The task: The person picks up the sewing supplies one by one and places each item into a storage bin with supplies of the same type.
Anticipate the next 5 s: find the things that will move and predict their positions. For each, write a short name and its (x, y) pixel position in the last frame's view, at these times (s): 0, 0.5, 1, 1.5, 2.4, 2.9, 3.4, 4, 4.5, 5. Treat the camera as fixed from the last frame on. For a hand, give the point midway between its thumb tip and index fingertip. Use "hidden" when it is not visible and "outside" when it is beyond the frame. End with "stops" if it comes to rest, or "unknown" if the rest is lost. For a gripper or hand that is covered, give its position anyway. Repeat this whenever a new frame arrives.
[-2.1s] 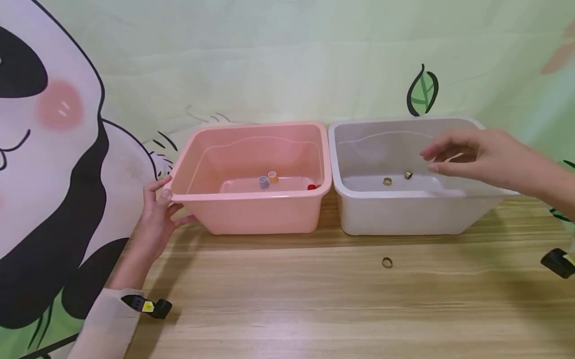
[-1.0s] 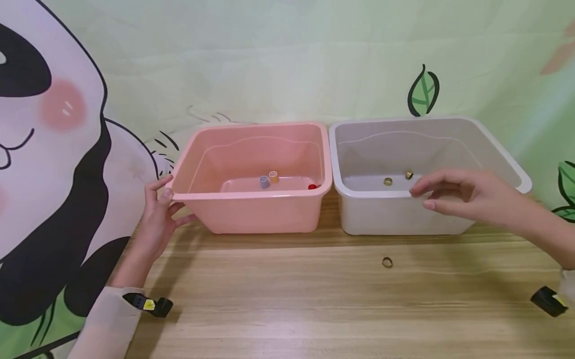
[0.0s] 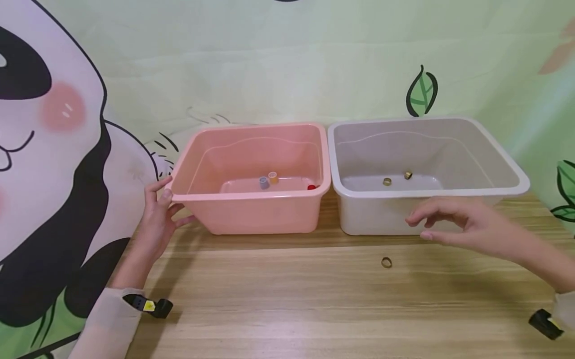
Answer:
right hand: (403, 227) (398, 236) (387, 244) (380, 256) (375, 257) (376, 257) (376, 256) (378, 252) (378, 250) (380, 247)

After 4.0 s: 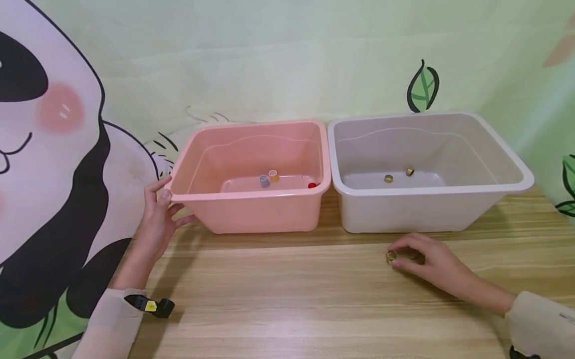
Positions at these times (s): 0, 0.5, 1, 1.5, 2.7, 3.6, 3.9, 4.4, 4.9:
brass ring thimble: (391, 255) (391, 253) (392, 250) (394, 245) (404, 229) (405, 225) (404, 225) (406, 221) (409, 220)
right hand: (380, 250) (379, 248) (381, 245) (384, 242) (393, 229) (392, 224) (392, 224) (393, 219) (397, 218)

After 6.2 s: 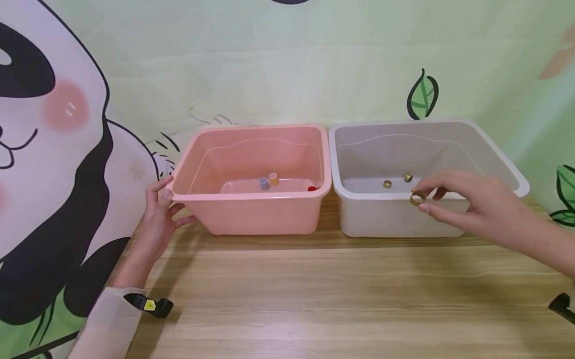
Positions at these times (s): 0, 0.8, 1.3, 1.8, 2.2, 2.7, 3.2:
brass ring thimble: (417, 198) (422, 178) (416, 169) (416, 162) (415, 159) (410, 156) (410, 149)
right hand: (405, 202) (410, 183) (404, 173) (405, 169) (404, 166) (399, 162) (398, 155)

